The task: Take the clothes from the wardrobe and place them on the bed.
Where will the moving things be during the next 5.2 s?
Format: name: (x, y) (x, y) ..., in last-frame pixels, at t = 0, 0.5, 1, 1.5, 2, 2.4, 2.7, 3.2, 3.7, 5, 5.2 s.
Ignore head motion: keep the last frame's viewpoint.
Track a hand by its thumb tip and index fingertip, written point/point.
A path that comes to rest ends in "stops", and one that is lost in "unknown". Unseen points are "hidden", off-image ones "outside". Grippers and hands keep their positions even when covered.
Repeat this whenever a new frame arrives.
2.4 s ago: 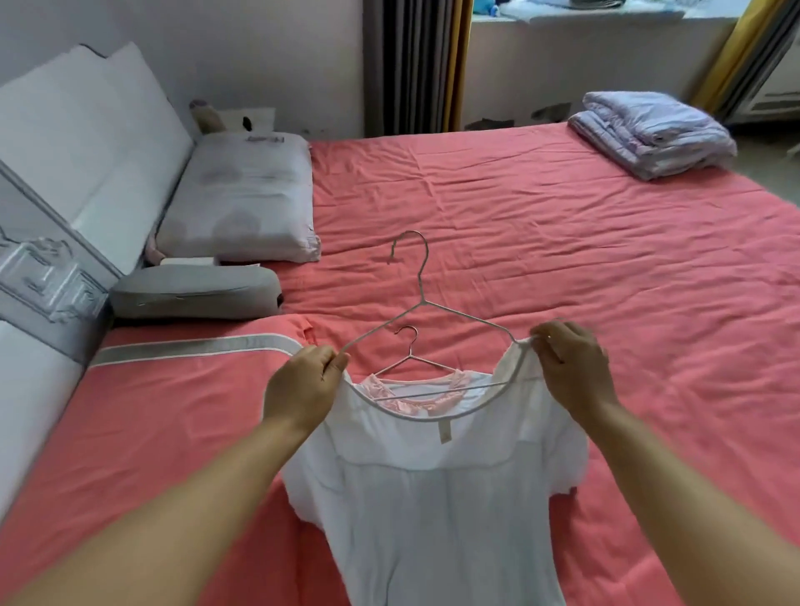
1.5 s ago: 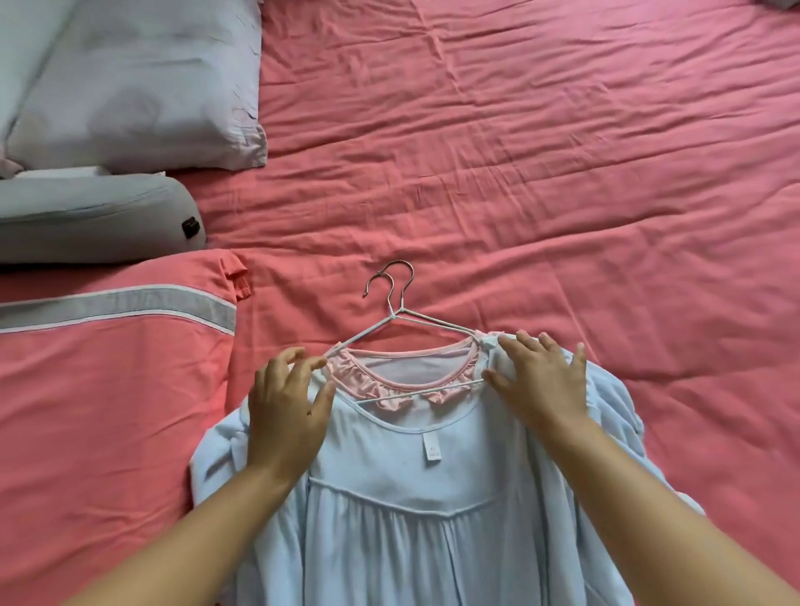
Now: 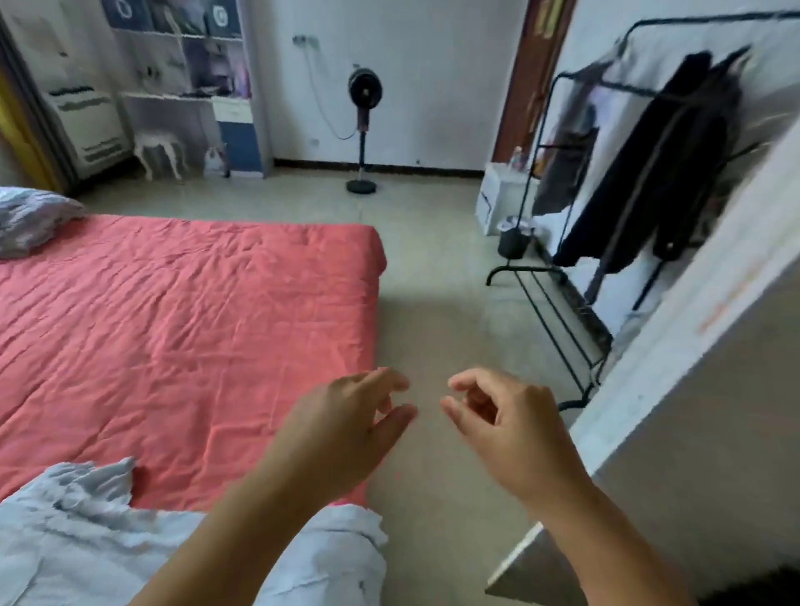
blue denim jacket on white hanger: hidden hidden hidden hidden hidden hidden hidden hidden hidden outside (605, 557)
left hand: (424, 407)/(421, 381) outside unknown
right hand: (438, 404)/(445, 392) outside unknown

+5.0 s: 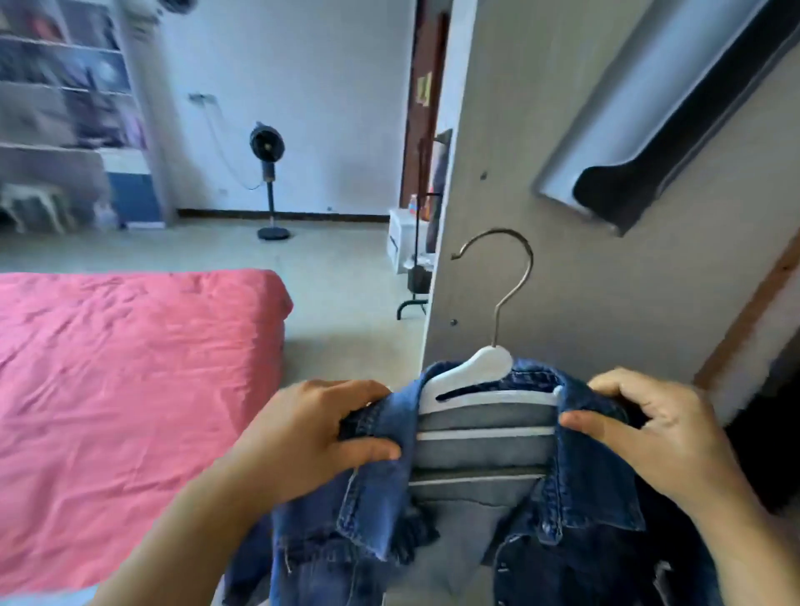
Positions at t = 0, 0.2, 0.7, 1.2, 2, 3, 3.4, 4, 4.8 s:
blue denim jacket on white hanger: (462, 525) (309, 514) outside outside outside outside stops
left hand: (405, 455)/(394, 398) (210, 460)/(184, 451) outside outside outside outside outside (424, 439)/(417, 431) outside
right hand: (569, 406)/(574, 392) (353, 384)/(376, 371) outside outside outside outside outside (478, 449)/(480, 430) outside

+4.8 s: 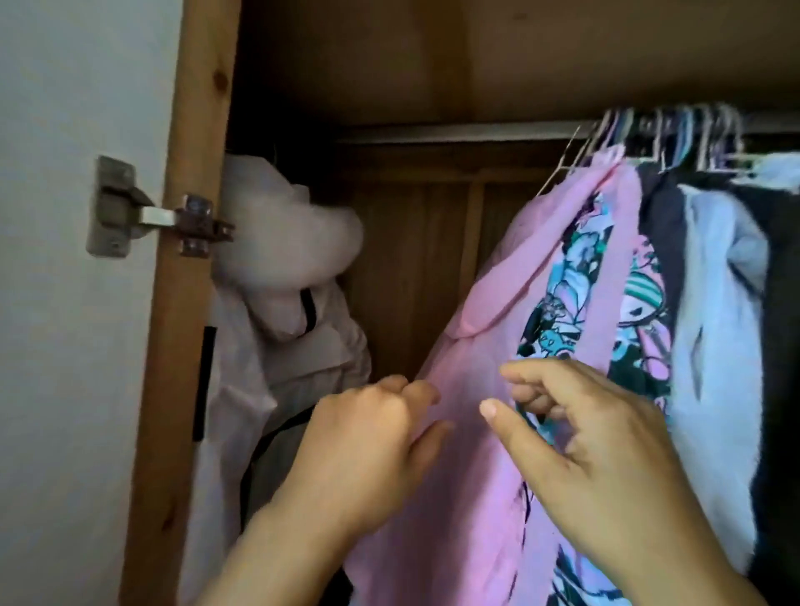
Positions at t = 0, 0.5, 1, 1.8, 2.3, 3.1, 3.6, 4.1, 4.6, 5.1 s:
pink hooded jacket with floral sleeves on hanger: (550, 337) (550, 337) (551, 296) (563, 313) (483, 545) hidden hidden hidden hidden hidden
left hand: (450, 427)/(432, 416) (525, 251)/(516, 224) (538, 221)/(532, 201) (486, 200)/(468, 176) (416, 358)/(377, 403) unknown
right hand: (488, 406)/(486, 378) (543, 223)/(558, 198) (592, 168)/(588, 168) (650, 189)/(652, 184) (684, 424)/(654, 405) unknown

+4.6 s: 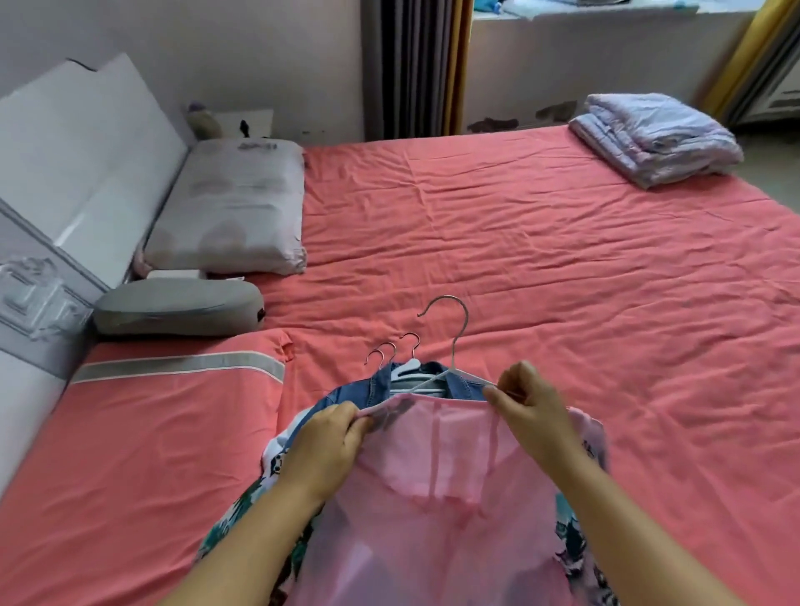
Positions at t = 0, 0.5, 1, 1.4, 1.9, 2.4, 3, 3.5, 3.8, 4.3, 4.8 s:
pink hooded jacket with floral sleeves on hanger: (431, 525) (421, 480) (414, 519) stops
left hand: (364, 414)/(353, 433) (360, 385)/(358, 391) (382, 418)/(376, 417) (414, 535)/(417, 511) unknown
right hand: (485, 394)/(505, 399) (452, 406)/(454, 383) (470, 429)/(470, 411) (514, 533)/(510, 517) unknown

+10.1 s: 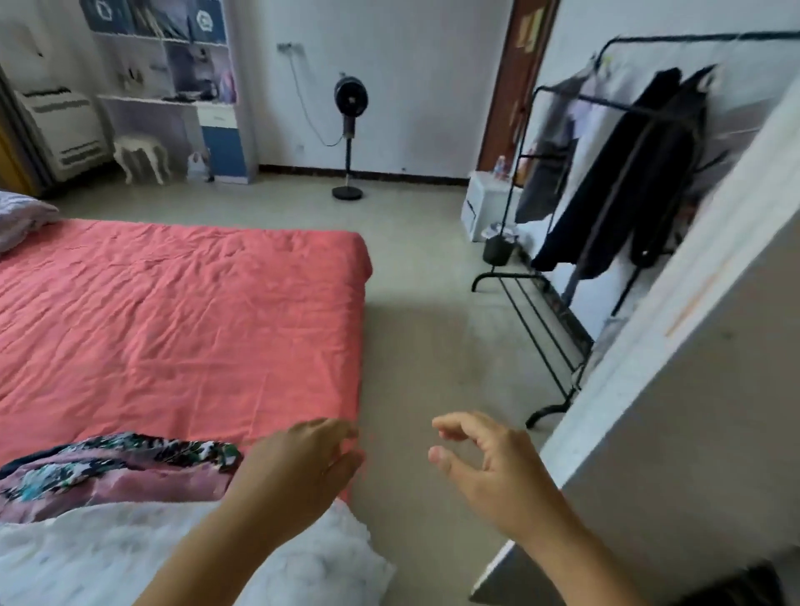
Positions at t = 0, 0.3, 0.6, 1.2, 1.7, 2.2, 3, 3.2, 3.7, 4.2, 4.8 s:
left hand: (373, 448)/(376, 418) outside/(755, 528) outside unknown
right hand: (424, 448)/(423, 420) outside outside unknown

